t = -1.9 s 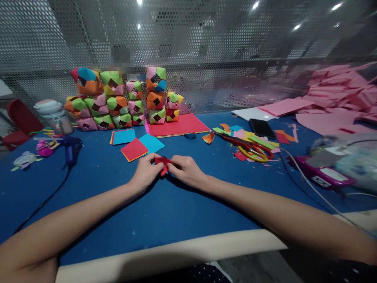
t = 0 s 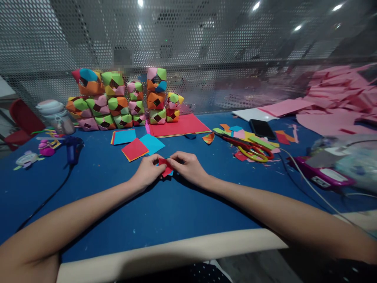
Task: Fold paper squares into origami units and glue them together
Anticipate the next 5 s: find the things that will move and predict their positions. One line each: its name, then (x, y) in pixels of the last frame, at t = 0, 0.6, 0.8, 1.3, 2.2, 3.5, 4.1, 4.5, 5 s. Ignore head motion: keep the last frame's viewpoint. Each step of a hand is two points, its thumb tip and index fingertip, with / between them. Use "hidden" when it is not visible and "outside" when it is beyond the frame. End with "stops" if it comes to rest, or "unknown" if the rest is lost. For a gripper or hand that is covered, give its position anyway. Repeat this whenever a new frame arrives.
red folded paper unit: (167, 167) (166, 163) (166, 162) (166, 160) (162, 160) (69, 163) (92, 172) (88, 173) (103, 185)
blue folded paper unit: (171, 174) (167, 170) (165, 169) (162, 167) (167, 164) (80, 165) (86, 175) (91, 182) (103, 195)
blue hot glue gun: (72, 146) (72, 146) (72, 146) (72, 146) (72, 146) (119, 152) (126, 167) (120, 163) (117, 165)
left hand: (169, 165)/(167, 165) (166, 160)/(165, 159) (166, 160)/(168, 159) (164, 160)/(168, 156) (160, 160)/(160, 158) (73, 163)/(68, 163) (95, 173)/(92, 172) (95, 173)/(92, 170) (109, 183)/(112, 180)
right hand: (169, 159)/(169, 164) (170, 163)/(175, 169) (170, 159)/(170, 163) (171, 157)/(172, 159) (173, 151)/(171, 159) (112, 165)/(108, 164) (117, 177)/(120, 176) (115, 171)/(116, 171) (125, 168)/(122, 163)

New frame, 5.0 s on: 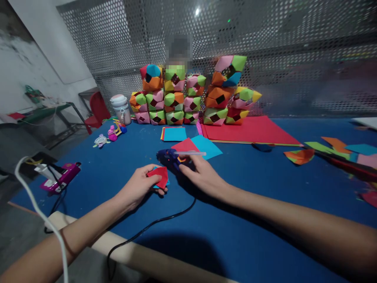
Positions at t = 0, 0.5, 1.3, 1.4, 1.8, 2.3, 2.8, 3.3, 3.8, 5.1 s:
red folded paper unit: (160, 177) (182, 180) (203, 174) (202, 175) (198, 175) (193, 178) (189, 181) (183, 176) (185, 178) (186, 179)
blue folded paper unit: (159, 186) (174, 188) (182, 185) (182, 185) (186, 190) (184, 185) (191, 191) (185, 186) stops
left hand: (165, 177)/(168, 173) (187, 181)/(188, 179) (189, 184)/(188, 178) (188, 184)/(187, 178) (188, 183)/(183, 180) (187, 184)/(175, 176) (184, 185)/(183, 173) (184, 180)/(184, 176) (187, 183)/(187, 178) (186, 184)/(185, 181)
right hand: (181, 165)/(177, 159) (189, 173)/(187, 176) (212, 167)/(212, 171) (211, 168)/(211, 171) (207, 169)/(210, 172) (202, 180)/(201, 179) (202, 184)/(200, 186) (196, 188)/(200, 190) (195, 186)/(198, 190) (192, 190)/(193, 187)

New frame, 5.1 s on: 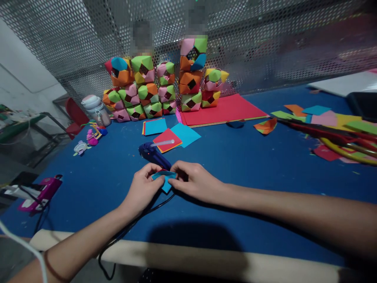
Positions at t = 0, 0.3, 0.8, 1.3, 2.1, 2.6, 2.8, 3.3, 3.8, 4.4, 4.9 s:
red folded paper unit: (164, 171) (167, 171) (166, 174) (169, 171) (158, 186) (165, 192) (166, 192) (169, 189) (174, 185) (174, 183) (168, 171)
right hand: (171, 181)/(172, 178) (175, 176)/(177, 179) (173, 177)/(175, 182) (175, 177)/(178, 182) (176, 165)/(177, 176) (175, 175)/(174, 180) (173, 177)/(172, 180) stops

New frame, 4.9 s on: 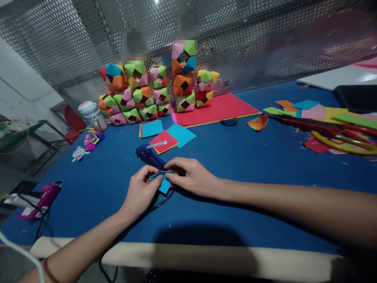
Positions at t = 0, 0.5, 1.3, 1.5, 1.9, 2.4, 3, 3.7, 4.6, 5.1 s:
red folded paper unit: (164, 171) (173, 188) (172, 182) (174, 185) (174, 187) (175, 188) (175, 190) hidden (134, 161) (127, 160)
blue folded paper unit: (164, 182) (166, 184) (164, 179) (166, 185) (165, 185) (167, 186) (167, 187) (165, 186) (124, 161) (118, 160)
left hand: (162, 176)/(161, 177) (162, 179)/(163, 179) (160, 177)/(160, 176) (163, 179)/(162, 178) (165, 175)/(165, 175) (166, 175)/(167, 173) (165, 179)/(166, 178) (160, 182)/(163, 180) (125, 160)/(121, 156) (119, 159)/(116, 156)
right hand: (168, 175)/(166, 173) (168, 176)/(168, 178) (171, 172)/(171, 177) (168, 176)/(168, 178) (169, 176)/(171, 180) (171, 176)/(172, 180) (170, 177)/(172, 181) (169, 179)/(171, 182) (156, 163)/(154, 153) (145, 166)/(145, 162)

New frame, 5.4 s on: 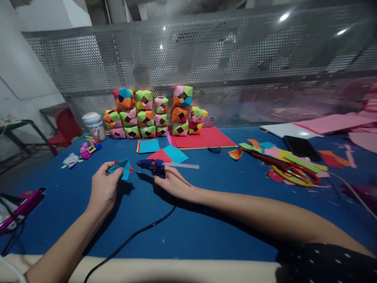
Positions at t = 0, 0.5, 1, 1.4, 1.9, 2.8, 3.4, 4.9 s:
red folded paper unit: (131, 169) (151, 182) (174, 188) (175, 190) (176, 193) hidden hidden (175, 192)
blue folded paper unit: (123, 168) (145, 179) (168, 183) (167, 190) (168, 192) (167, 193) (168, 194) (168, 188)
blue hot glue gun: (154, 166) (196, 170) (201, 185) (197, 192) (195, 192) (194, 193) (195, 193) (199, 189)
left hand: (124, 168)/(121, 164) (149, 178)/(146, 174) (168, 184)/(168, 179) (167, 187)/(168, 183) (170, 188)/(170, 184) (169, 190)/(169, 187) (170, 191)/(170, 187) (168, 187)/(167, 184)
right hand: (155, 177)/(146, 173) (197, 183)/(189, 184) (198, 196)/(200, 195) (196, 202)/(197, 202) (196, 202)/(198, 204) (198, 202)/(199, 206) (198, 203)/(198, 205) (199, 200)/(202, 202)

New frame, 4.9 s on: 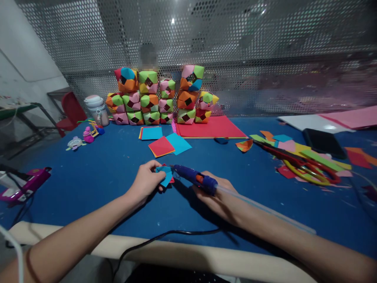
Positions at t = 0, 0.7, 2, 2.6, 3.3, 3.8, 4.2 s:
red folded paper unit: (172, 180) (175, 184) (196, 208) (200, 212) (181, 206) (186, 211) (189, 202)
blue folded paper unit: (166, 175) (169, 178) (188, 199) (190, 204) (190, 202) (193, 205) (187, 190)
blue hot glue gun: (197, 178) (200, 167) (203, 164) stops
left hand: (166, 175)/(165, 172) (170, 179)/(168, 175) (183, 188)/(184, 191) (186, 191)/(187, 196) (184, 189)/(183, 193) (186, 195)/(185, 195) (181, 187)/(176, 190)
right hand: (196, 189)/(199, 192) (199, 178)/(208, 182) (194, 191)/(190, 188) (195, 193)/(196, 195) (193, 195)/(193, 188) (197, 193)/(196, 192) (195, 189)/(192, 178)

